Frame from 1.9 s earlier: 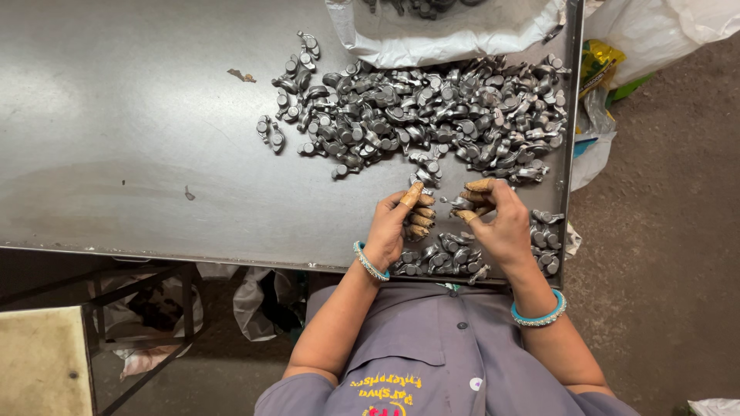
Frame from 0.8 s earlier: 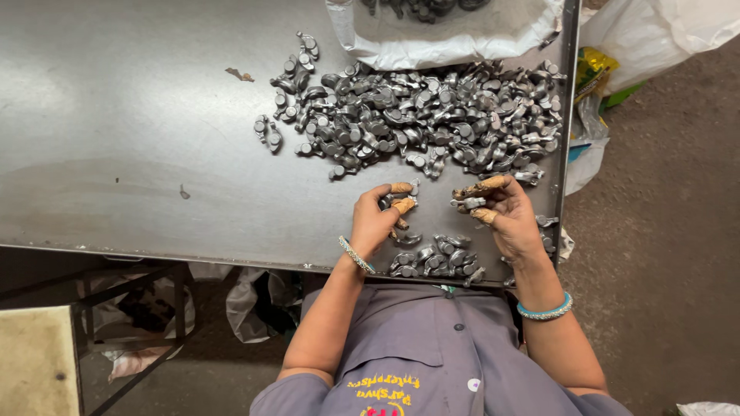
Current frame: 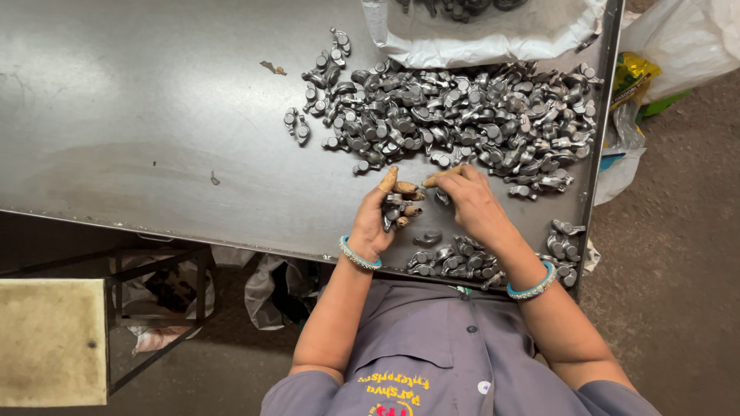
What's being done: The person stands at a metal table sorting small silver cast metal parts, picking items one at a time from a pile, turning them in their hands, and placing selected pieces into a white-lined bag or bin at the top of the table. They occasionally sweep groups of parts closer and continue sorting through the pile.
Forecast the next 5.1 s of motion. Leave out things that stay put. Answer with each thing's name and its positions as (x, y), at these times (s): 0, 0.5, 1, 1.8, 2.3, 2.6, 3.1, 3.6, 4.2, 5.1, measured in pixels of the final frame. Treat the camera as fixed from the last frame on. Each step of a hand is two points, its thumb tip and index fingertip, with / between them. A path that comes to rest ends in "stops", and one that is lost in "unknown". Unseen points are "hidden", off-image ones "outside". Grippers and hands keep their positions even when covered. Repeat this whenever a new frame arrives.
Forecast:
handful of silver metal parts: (394, 210) (404, 214) (423, 212) hidden hidden hidden hidden hidden hidden hidden
small silver metal part: (443, 196) (465, 207) hidden hidden hidden hidden hidden hidden hidden hidden
small silver metal part: hidden hidden hidden hidden hidden hidden (456, 185) (480, 208) hidden hidden
left hand: (388, 171)/(406, 189) (401, 175)/(421, 192) (420, 179)/(438, 189) (420, 84)/(405, 68) (336, 59)/(359, 11) (344, 63)/(362, 35) (354, 98)/(361, 59) (474, 236)/(459, 204) (442, 205)/(451, 207) (437, 204)/(444, 207)
right hand: (455, 195)/(431, 181) (477, 207)/(473, 195) (451, 193)/(448, 178) (437, 177)/(438, 159) (431, 169)/(422, 161) (435, 171)/(423, 167) (461, 176)/(467, 157) (494, 209)/(499, 191) (466, 223)/(462, 208) (481, 217)/(490, 197)

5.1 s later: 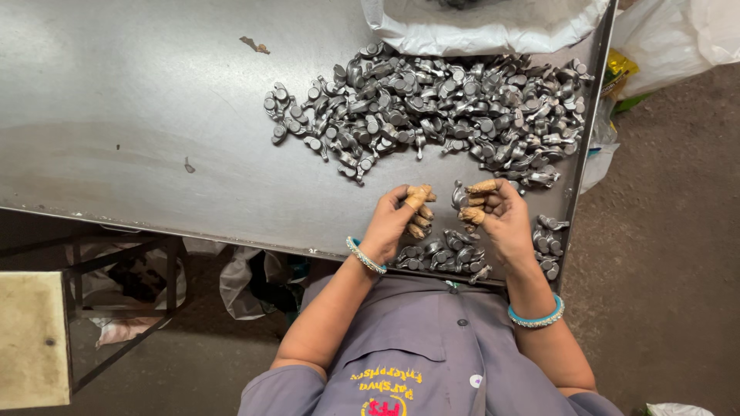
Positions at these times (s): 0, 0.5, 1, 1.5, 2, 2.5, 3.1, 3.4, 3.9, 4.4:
small silver metal part: (460, 196) (449, 213) (450, 203) hidden hidden hidden hidden hidden hidden hidden
handful of silver metal parts: hidden hidden hidden hidden (368, 187) (422, 210) (418, 223) (405, 194) (402, 194) (426, 209)
left hand: (423, 195)/(430, 198) (439, 205)/(442, 196) (432, 201)/(439, 204) (354, 178)/(329, 148) (391, 194)/(370, 172) (451, 222)/(444, 200) (430, 196)/(437, 198) (416, 184)/(418, 173) (430, 198)/(417, 165) (415, 177)/(440, 189)
right hand: (466, 209)/(476, 189) (455, 221)/(476, 199) (467, 198)/(460, 192) (410, 156)/(419, 117) (452, 195)/(453, 178) (481, 204)/(477, 190) (464, 213)/(462, 202) (435, 189)/(440, 165) (482, 184)/(476, 166) (458, 193)/(454, 177)

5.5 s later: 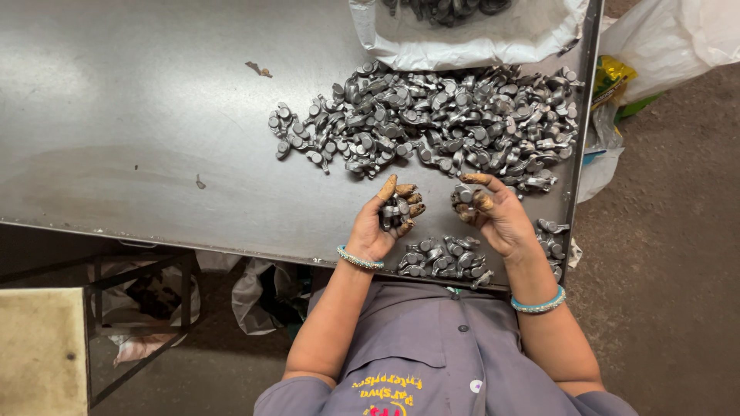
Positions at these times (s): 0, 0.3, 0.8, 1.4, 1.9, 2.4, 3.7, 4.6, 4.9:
handful of silver metal parts: (394, 213) (409, 218) (435, 143) hidden hidden hidden hidden hidden hidden
handful of silver metal parts: hidden hidden hidden hidden hidden hidden hidden (410, 220) (385, 210)
left hand: (388, 180)/(410, 189) (410, 192)/(428, 197) (432, 106)/(447, 103) (435, 192)/(435, 175) (411, 190)/(420, 192) (314, 168)/(260, 102) (418, 201)/(403, 165) (414, 197)/(428, 209) (403, 208)/(397, 194)
right hand: (479, 194)/(467, 176) (480, 193)/(465, 185) (454, 182)/(457, 161) (457, 194)/(463, 177) (441, 206)/(434, 196) (419, 166)/(418, 148) (475, 214)/(482, 197) (452, 207)/(439, 183) (453, 226)/(455, 202)

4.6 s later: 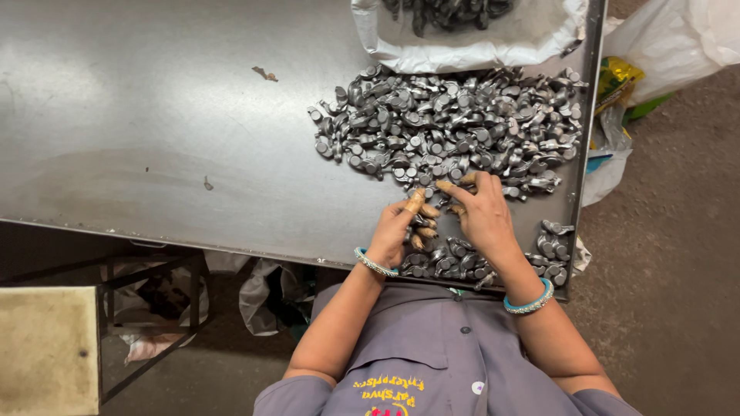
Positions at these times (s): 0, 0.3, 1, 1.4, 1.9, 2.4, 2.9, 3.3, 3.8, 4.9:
handful of silver metal parts: (414, 222) (389, 212) (415, 221) (431, 234) (429, 226) (401, 210) (404, 214) (420, 226) (413, 222) (397, 216)
small silver metal part: hidden hidden hidden hidden hidden (459, 199) (474, 211) (464, 212) (451, 211) hidden
left hand: (418, 199)/(432, 211) (407, 210)/(401, 196) (439, 220)/(435, 209) (440, 213)/(447, 211) (454, 221)/(458, 210) (395, 194)/(403, 190) (402, 196)/(411, 192) (424, 210)/(434, 202) (430, 212)/(431, 206) (415, 209)/(415, 212)
right hand: (456, 208)/(443, 185) (457, 227)/(459, 203) (503, 209)/(486, 204) (486, 205)/(469, 202) (470, 219)/(460, 221) (459, 206)/(455, 187) (482, 208)/(486, 194) (481, 207)/(478, 196) (466, 213)/(468, 198) (462, 204)/(459, 194)

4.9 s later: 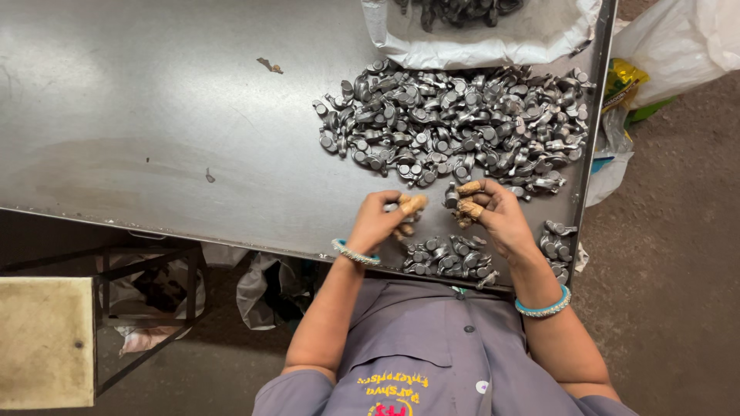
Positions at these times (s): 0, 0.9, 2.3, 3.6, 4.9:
handful of silver metal parts: (399, 213) (397, 194) (409, 222) hidden hidden
left hand: (417, 206)/(417, 210) (417, 197)/(404, 175) (432, 233)/(434, 226) (442, 27)/(448, 13) (439, 238)/(432, 226)
right hand: (464, 203)/(461, 192) (459, 209)/(477, 189) (453, 212)/(462, 195) (459, 211)/(466, 195) (429, 190)/(422, 172)

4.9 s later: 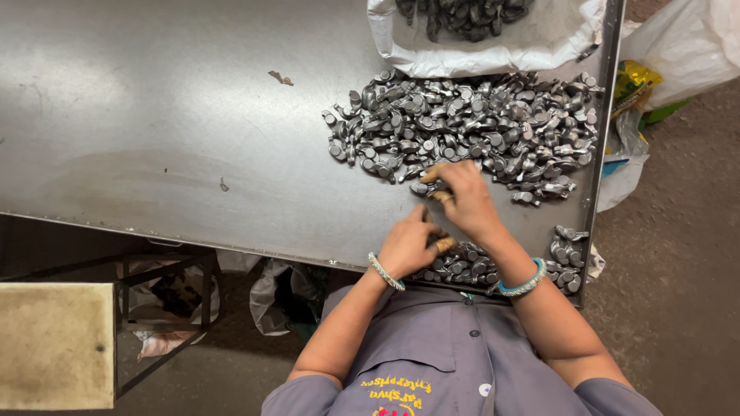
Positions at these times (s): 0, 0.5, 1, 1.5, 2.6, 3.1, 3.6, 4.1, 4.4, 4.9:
handful of silver metal parts: hidden hidden hidden (416, 219) (435, 227) (428, 215) (436, 218) (405, 217) (419, 223) (436, 232)
left hand: (449, 243)/(442, 232) (414, 192)/(403, 172) (437, 209)/(433, 198) (419, 186)/(433, 199) (434, 191)/(453, 208) (454, 224)/(449, 206) (453, 207)/(455, 212) (428, 214)/(422, 218) (441, 230)/(440, 209) (450, 241)/(449, 230)
right hand: (438, 196)/(431, 178) (467, 205)/(475, 187) (507, 230)/(526, 198) (476, 202)/(449, 181) (474, 214)/(468, 197) (482, 201)/(484, 186) (490, 205)/(480, 198) (461, 200)/(459, 178) (450, 191)/(442, 167) (489, 207)/(486, 194)

